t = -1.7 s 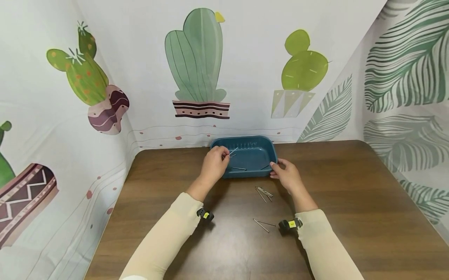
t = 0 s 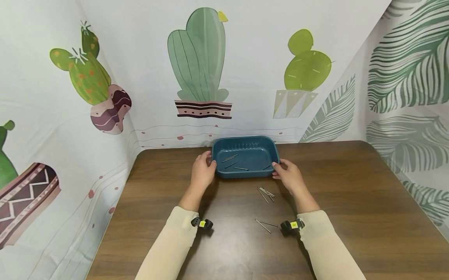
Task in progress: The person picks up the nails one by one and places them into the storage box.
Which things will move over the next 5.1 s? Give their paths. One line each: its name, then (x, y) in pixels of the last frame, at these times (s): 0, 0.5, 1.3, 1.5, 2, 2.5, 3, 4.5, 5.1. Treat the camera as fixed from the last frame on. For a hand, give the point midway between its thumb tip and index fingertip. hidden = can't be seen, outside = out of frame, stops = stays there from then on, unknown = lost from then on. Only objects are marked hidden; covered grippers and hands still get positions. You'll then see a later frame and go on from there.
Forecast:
metal nail: hidden hidden hidden (310, 211) (310, 211) (310, 211) (310, 211) (310, 206) (305, 196)
right hand: (278, 161) (277, 162) (289, 156) (293, 157) (299, 169) (302, 191) (311, 210) (316, 209) (310, 199)

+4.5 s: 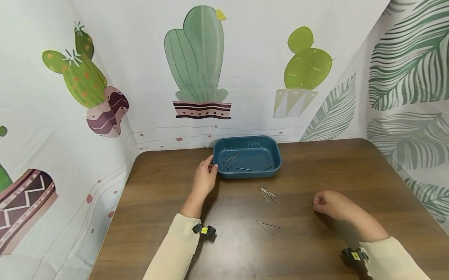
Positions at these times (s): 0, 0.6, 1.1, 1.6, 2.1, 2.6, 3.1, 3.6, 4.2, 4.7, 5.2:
metal nail: (312, 206) (307, 196) (302, 184) (293, 171) (284, 164) (273, 157) (266, 150) (262, 147) hidden hidden hidden
right hand: (318, 209) (312, 199) (306, 186) (298, 174) (289, 166) (279, 158) (271, 151) (267, 146) (268, 142) (269, 146) (269, 155)

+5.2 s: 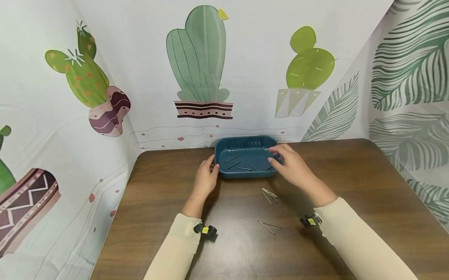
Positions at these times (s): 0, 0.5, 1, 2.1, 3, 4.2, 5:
metal nail: (272, 226) (272, 226) (272, 226) (269, 224) (268, 220) (262, 182) (263, 154)
right hand: (270, 155) (271, 171) (270, 195) (278, 225) (277, 220) (269, 184) (269, 154)

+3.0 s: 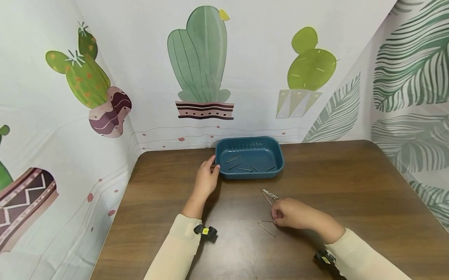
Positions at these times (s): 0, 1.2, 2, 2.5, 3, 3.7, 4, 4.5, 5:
metal nail: (269, 222) (263, 183) (264, 155) (265, 142) (266, 137) (264, 162) stops
right hand: (278, 222) (269, 185) (270, 155) (271, 142) (272, 138) (269, 138) (269, 139) (271, 144) (271, 159)

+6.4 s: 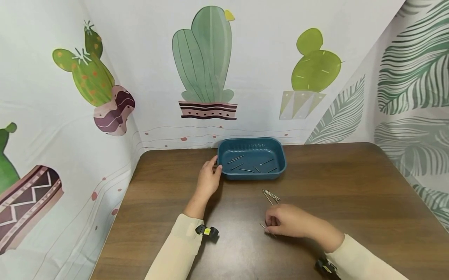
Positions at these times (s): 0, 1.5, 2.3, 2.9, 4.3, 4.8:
metal nail: (265, 228) (262, 221) (259, 197) (260, 179) (258, 153) (258, 144)
right hand: (271, 230) (269, 223) (264, 200) (265, 183) (265, 155) (264, 146)

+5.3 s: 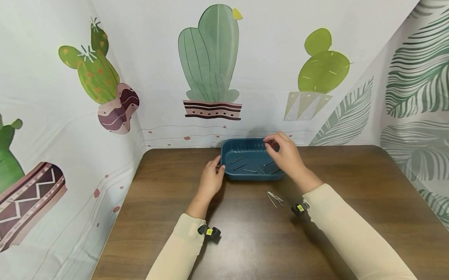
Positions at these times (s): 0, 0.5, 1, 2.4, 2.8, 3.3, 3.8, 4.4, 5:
metal nail: (261, 140) (260, 166) stops
right hand: (268, 143) (263, 140) (265, 143) (271, 158) (273, 165) (273, 177) (275, 193) (277, 196) (277, 198)

